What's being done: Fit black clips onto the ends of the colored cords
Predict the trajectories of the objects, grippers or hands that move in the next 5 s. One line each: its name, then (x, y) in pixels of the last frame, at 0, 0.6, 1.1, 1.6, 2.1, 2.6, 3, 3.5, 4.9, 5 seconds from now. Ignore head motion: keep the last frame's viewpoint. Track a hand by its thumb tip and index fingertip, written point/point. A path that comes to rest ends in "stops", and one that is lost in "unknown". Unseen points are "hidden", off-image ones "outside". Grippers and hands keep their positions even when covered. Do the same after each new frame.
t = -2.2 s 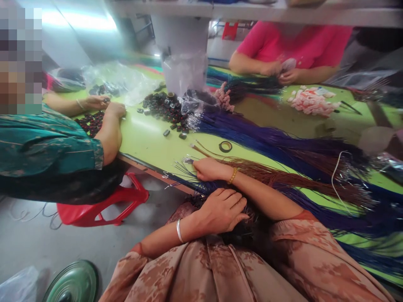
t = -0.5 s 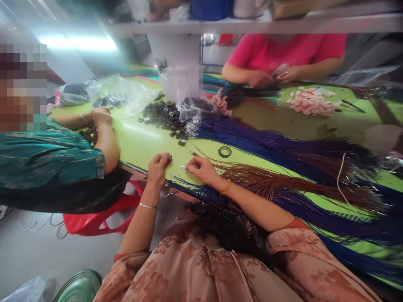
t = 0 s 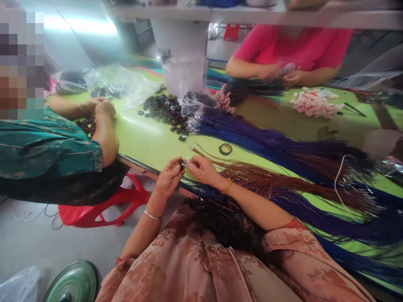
small bunch of purple cords: hidden hidden hidden (195, 165) (194, 164) hidden hidden hidden (203, 168) (203, 168)
metal-tipped blue cord: (188, 164) (187, 165) (188, 166) (188, 178) (189, 178) hidden hidden hidden hidden hidden
right hand: (188, 164)/(192, 170) (188, 166)/(191, 172) (190, 165)/(190, 170) (201, 162)/(200, 163) (199, 160)/(198, 159) (191, 164)/(191, 166) (192, 167)/(192, 168) (192, 168)/(191, 167) (202, 147)/(205, 150) (203, 147)/(205, 148)

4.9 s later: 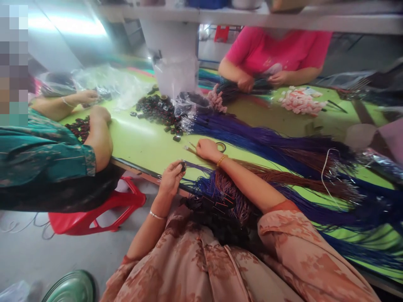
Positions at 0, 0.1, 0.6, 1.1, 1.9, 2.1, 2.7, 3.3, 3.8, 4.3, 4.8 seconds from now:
small black clip: (183, 167) (182, 167) (182, 167) (183, 166) (186, 167) (186, 175) hidden hidden hidden hidden hidden
small black clip: (177, 138) (177, 138) (177, 138) (177, 138) (177, 138) (177, 138) (177, 138) (164, 138) (166, 157) (173, 162) (174, 163)
small bunch of purple cords: (198, 168) (198, 168) hidden hidden hidden hidden hidden (181, 163) hidden hidden hidden
metal-tipped brown cord: (192, 148) (192, 148) (187, 150) (188, 163) (189, 166) (197, 171) hidden hidden hidden hidden hidden
left hand: (182, 165)/(181, 162) (182, 165)/(181, 162) (182, 165)/(180, 162) (182, 165)/(181, 160) (187, 167)/(185, 163) (195, 174)/(196, 166) (186, 153)/(187, 147) (169, 143)/(168, 135) (166, 159)/(164, 152) (172, 163)/(172, 156) (172, 164)/(171, 157)
right hand: (196, 147)/(199, 149) (197, 146)/(199, 148) (188, 153)/(188, 155) (190, 165)/(191, 166) (191, 167)/(191, 169) (191, 158)/(193, 162) (178, 177)/(178, 178) (181, 172)/(180, 173) (177, 162)/(178, 165) (180, 165)/(180, 166) (180, 165)/(180, 166)

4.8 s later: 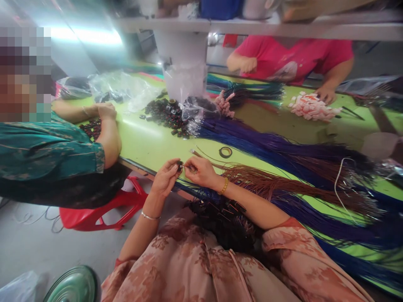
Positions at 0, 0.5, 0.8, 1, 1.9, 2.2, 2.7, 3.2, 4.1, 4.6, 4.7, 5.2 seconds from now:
metal-tipped blue cord: (184, 166) (186, 167) (188, 180) (189, 181) (189, 182) hidden hidden hidden hidden hidden hidden hidden
metal-tipped brown cord: hidden hidden hidden hidden hidden hidden hidden hidden (197, 150) (197, 151) (196, 150) (193, 162)
left hand: (179, 166)/(178, 160) (183, 168)/(179, 163) (180, 169)/(178, 163) (180, 170)/(178, 163) (181, 169)/(180, 163) (183, 169)/(181, 163) (183, 168)/(182, 162) (186, 169)/(182, 164) stops
right hand: (187, 168)/(186, 169) (186, 170)/(185, 171) (194, 158)/(193, 161) (198, 166)/(199, 166) (197, 162)/(196, 164) (189, 163)/(189, 164) (190, 169)/(191, 170) (189, 171)/(190, 171) (204, 150)/(206, 152) (203, 148)/(203, 149) (199, 148)/(199, 149) (192, 164)/(193, 165)

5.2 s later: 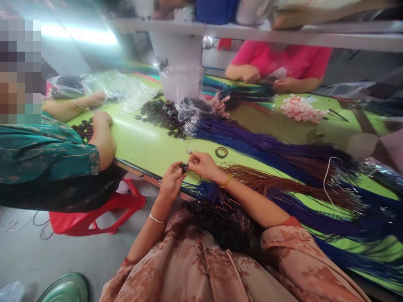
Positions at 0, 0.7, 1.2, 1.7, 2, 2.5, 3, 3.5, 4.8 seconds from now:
small black clip: hidden hidden hidden hidden hidden hidden hidden (169, 150) (176, 168)
handful of black clips: hidden hidden hidden (177, 129) (173, 127) (178, 130) (178, 140) stops
left hand: (183, 169)/(181, 163) (185, 170)/(182, 164) (187, 172)/(184, 166) (216, 192)/(220, 179) (176, 126)/(168, 119) (176, 125)/(176, 122) (177, 147)/(176, 146) (173, 154)/(172, 148) (175, 164)/(176, 163)
right hand: (189, 165)/(190, 166) (189, 168)/(190, 170) (191, 166)/(192, 170) (182, 182)/(179, 183) (182, 181)/(182, 182) (183, 182)/(182, 183) (182, 180)/(182, 181) (185, 178)/(184, 180) (183, 171)/(184, 172)

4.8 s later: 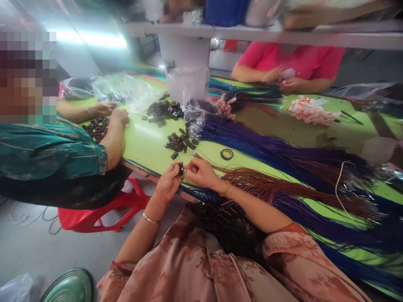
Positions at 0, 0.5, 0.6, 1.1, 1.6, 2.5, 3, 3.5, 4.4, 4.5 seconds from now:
small black clip: (181, 169) (182, 170) (182, 170) (179, 172) (179, 173) (187, 171) (188, 172) stops
metal-tipped blue cord: (186, 169) (186, 170) (187, 170) (187, 184) (187, 185) hidden hidden hidden hidden hidden
metal-tipped brown cord: hidden hidden hidden hidden hidden hidden hidden (197, 153) (196, 167) (196, 167)
left hand: (180, 165)/(181, 163) (183, 167)/(181, 166) (183, 168)/(181, 166) (180, 170)/(179, 168) (179, 171)/(179, 168) (187, 167)/(187, 166) (190, 169)/(188, 169) (190, 169)/(187, 168) (191, 167)/(191, 165) (192, 167)/(191, 165)
right hand: (188, 172)/(189, 173) (186, 173)/(187, 175) (186, 173)/(187, 175) (198, 169)/(198, 169) (193, 172)/(193, 172) (193, 173)/(194, 174) (192, 173)/(192, 175) (200, 156)/(199, 158) (196, 168)/(198, 171) (196, 168)/(198, 171)

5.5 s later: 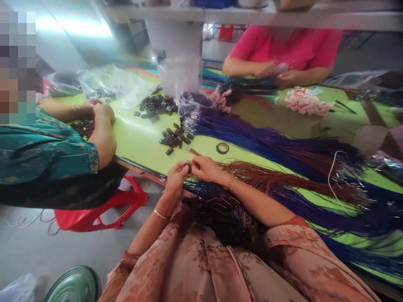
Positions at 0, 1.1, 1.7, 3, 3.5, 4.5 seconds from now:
small black clip: (169, 151) (165, 150) (157, 161) (178, 166) (176, 169) (184, 167)
metal-tipped blue cord: hidden hidden (181, 164) (182, 167) (185, 180) (189, 181)
left hand: (190, 166)/(189, 164) (166, 154)/(169, 148) (161, 162)/(160, 159) (180, 162)/(177, 163) (178, 164)/(177, 163) (184, 164)/(184, 161)
right hand: (193, 168)/(194, 170) (182, 174)/(181, 175) (181, 162)/(182, 163) (182, 168)/(184, 172) (193, 163)/(194, 163) (192, 169)/(192, 170)

